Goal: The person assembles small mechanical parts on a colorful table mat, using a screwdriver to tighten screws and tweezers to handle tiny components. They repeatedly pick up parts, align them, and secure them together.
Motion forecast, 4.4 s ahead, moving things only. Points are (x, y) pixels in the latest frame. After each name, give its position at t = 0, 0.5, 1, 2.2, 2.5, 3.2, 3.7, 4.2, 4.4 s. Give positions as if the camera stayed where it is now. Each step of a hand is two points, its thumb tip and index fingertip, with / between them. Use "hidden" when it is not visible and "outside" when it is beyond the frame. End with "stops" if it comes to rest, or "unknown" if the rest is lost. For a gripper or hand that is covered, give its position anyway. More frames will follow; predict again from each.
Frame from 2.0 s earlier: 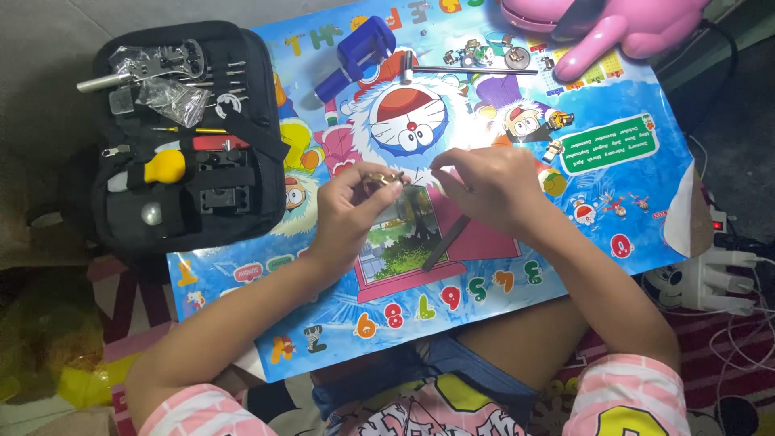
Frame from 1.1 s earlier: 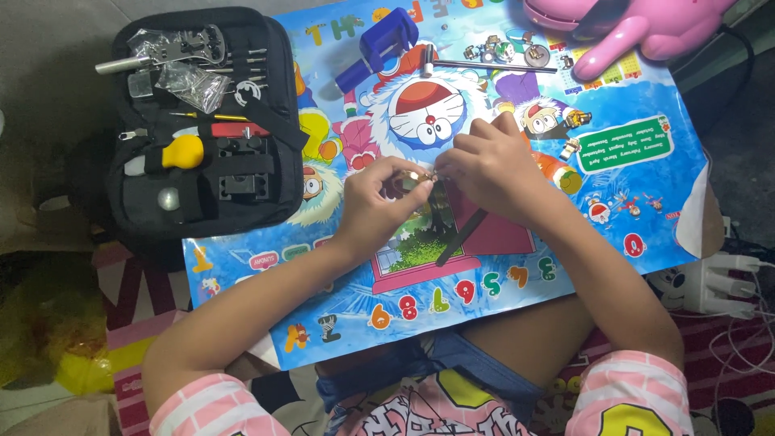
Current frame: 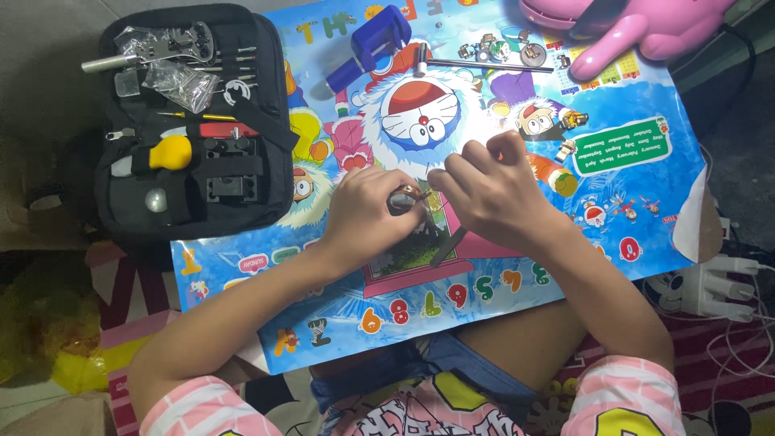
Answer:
small gold watch case: (406, 199) (407, 205) (406, 189) (409, 182) (413, 185) (413, 182) (395, 165) (403, 181) (415, 205)
thin metal pin tool: hidden hidden (447, 193) (446, 193) hidden hidden hidden (494, 183) (494, 183)
left hand: (421, 201)/(415, 194) (429, 204)/(415, 203) (430, 203)/(427, 194) (427, 192)/(436, 182) (427, 192)/(434, 183) (425, 184)/(431, 174) (406, 163)/(412, 161) (424, 193)/(419, 182) (434, 218)/(429, 207)
right hand: (433, 167)/(449, 179) (436, 185)/(446, 207) (431, 189)/(427, 187) (431, 189)/(429, 174) (433, 191)/(431, 174) (434, 189)/(434, 160) (483, 166)/(491, 150) (509, 99)/(512, 65) (516, 91)/(513, 62)

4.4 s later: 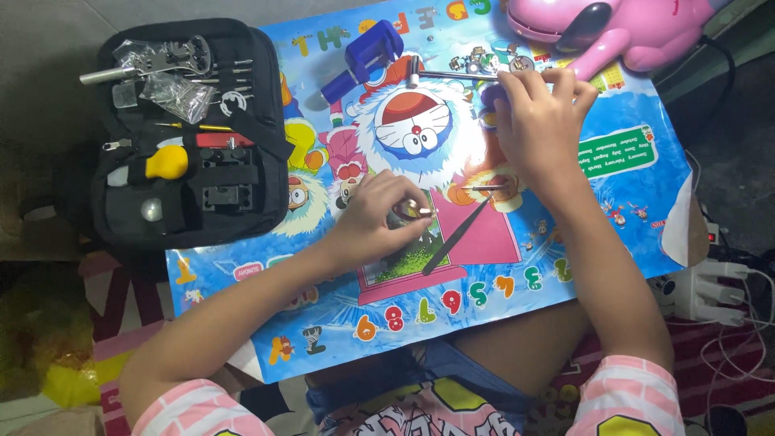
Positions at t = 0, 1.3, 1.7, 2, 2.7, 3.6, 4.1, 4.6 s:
small gold watch case: (408, 211) (400, 187) (398, 187) (397, 190) (398, 190) (405, 212) (406, 209) (409, 207)
left hand: (427, 223)/(422, 212) (400, 181)/(410, 182) (399, 183)/(404, 188) (399, 191)/(404, 193) (407, 195)/(410, 189) (416, 218)/(419, 204) (419, 216)/(421, 203) (421, 215)/(423, 189)
right hand: (504, 98)/(500, 70) (427, 185)/(428, 190) (426, 188)/(421, 198) (422, 190)/(420, 197) (420, 183)/(423, 187) (433, 209)/(439, 204) (428, 206)/(434, 201) (424, 205)/(434, 199)

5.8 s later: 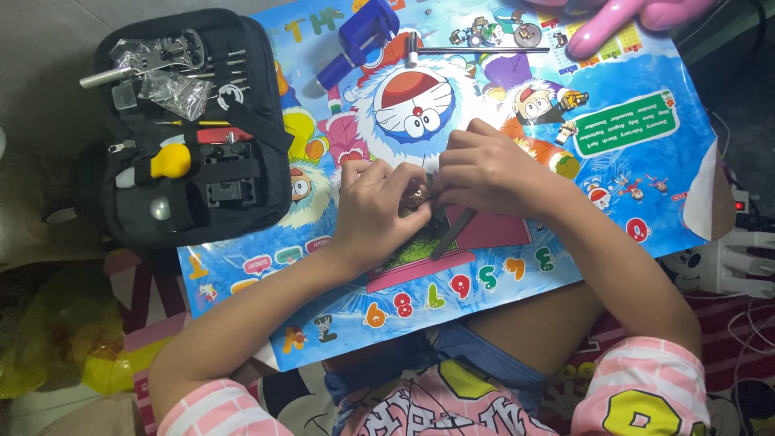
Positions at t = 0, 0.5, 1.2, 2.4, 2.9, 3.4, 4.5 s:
small gold watch case: (415, 195) (423, 200) (425, 199) (348, 132) (344, 131) (346, 133) (359, 126)
small metal hammer: (467, 50) (467, 50) (474, 51) (446, 93) (433, 109) (416, 126) (432, 111)
left hand: (427, 198)/(420, 185) (435, 200)/(428, 185) (437, 201)/(428, 180) (362, 127)/(340, 120) (361, 127)/(338, 117) (366, 131)/(336, 123) (360, 130)/(325, 123)
right hand: (429, 201)/(444, 188) (522, 47)/(522, 31) (530, 39)/(531, 31) (480, 101)/(484, 98) (465, 113)/(485, 123) (448, 128)/(461, 140) (464, 122)/(476, 135)

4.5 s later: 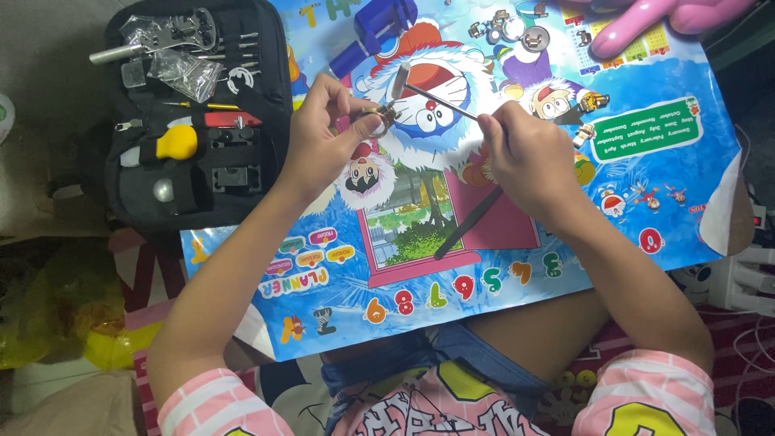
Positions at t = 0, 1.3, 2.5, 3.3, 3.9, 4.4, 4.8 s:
small gold watch case: (377, 117) (413, 175) (418, 188) (423, 187) stops
small metal hammer: (452, 107) (448, 130) stops
left hand: (376, 122)/(341, 113) (416, 171)/(390, 164) (415, 185)/(390, 175) (419, 186)/(392, 176) (421, 184)/(416, 170) stops
right hand: (483, 120)/(495, 134) (435, 179)/(440, 183) (439, 191)/(443, 204) (438, 180)/(441, 194) (438, 178)/(442, 192) stops

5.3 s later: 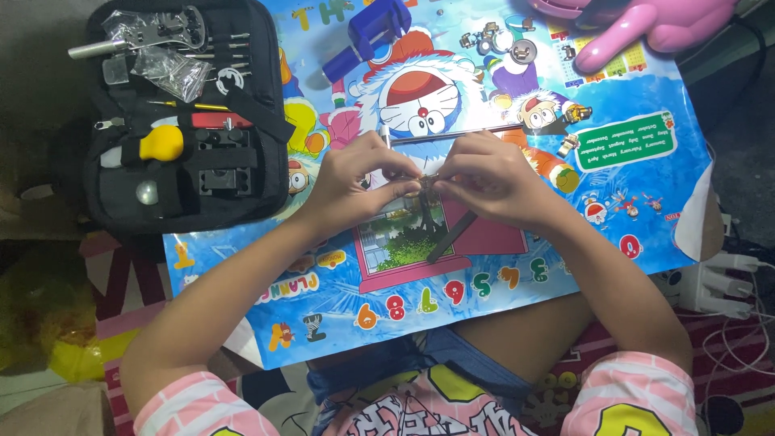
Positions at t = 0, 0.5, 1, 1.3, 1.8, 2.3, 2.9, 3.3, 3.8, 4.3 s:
small gold watch case: (421, 185) (419, 214) (422, 221) (410, 200) (387, 174) (362, 147) (365, 147) (363, 150) (396, 171) (410, 180)
small metal hammer: (444, 136) (441, 134) (443, 135) (444, 133) (464, 123) (456, 129) (443, 139) (440, 143) (480, 106) (476, 134)
left hand: (416, 183)/(417, 173) (427, 209)/(430, 206) (431, 218)/(429, 213) (420, 200)/(421, 192) (400, 169)/(388, 159) (382, 146)/(355, 131) (384, 148)/(357, 135) (383, 150)/(354, 136) (407, 168)/(366, 172) (415, 178)/(381, 181)
right hand: (436, 185)/(438, 188) (477, 126)/(466, 129) (470, 132)/(476, 114) (481, 130)/(479, 118) (496, 116)/(507, 125) (483, 125)/(484, 128) (476, 134)/(471, 136) (473, 136)/(466, 147) (511, 105)/(503, 112) (433, 192)/(424, 173)

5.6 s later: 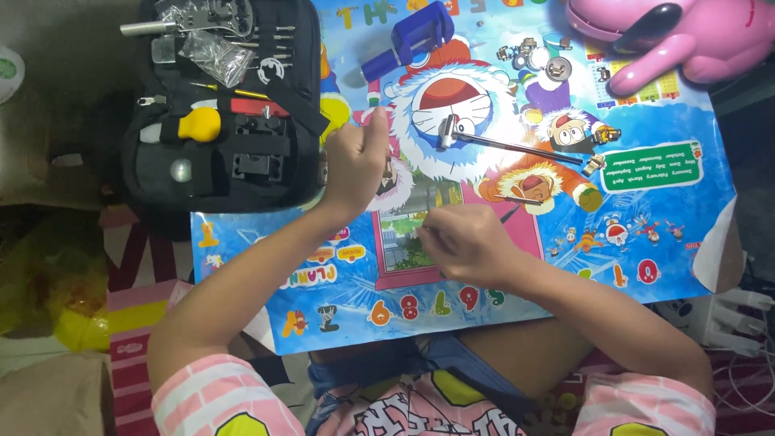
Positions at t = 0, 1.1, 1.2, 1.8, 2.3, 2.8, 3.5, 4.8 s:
small gold watch case: hidden hidden hidden hidden hidden hidden (400, 158) (419, 133)
left hand: (383, 112)/(383, 170) (442, 164)/(417, 197) (449, 165)/(419, 194) (453, 167)/(421, 191) (461, 173)/(422, 194) (457, 172)/(423, 191) (396, 133)/(397, 157) (425, 129)/(422, 122)
right hand: (426, 225)/(430, 238) (431, 207)/(431, 205) (432, 205)/(432, 205) (435, 200)/(432, 200) (437, 199)/(440, 206) (446, 198)/(439, 206) (479, 156)/(479, 159) (463, 167)/(460, 168)

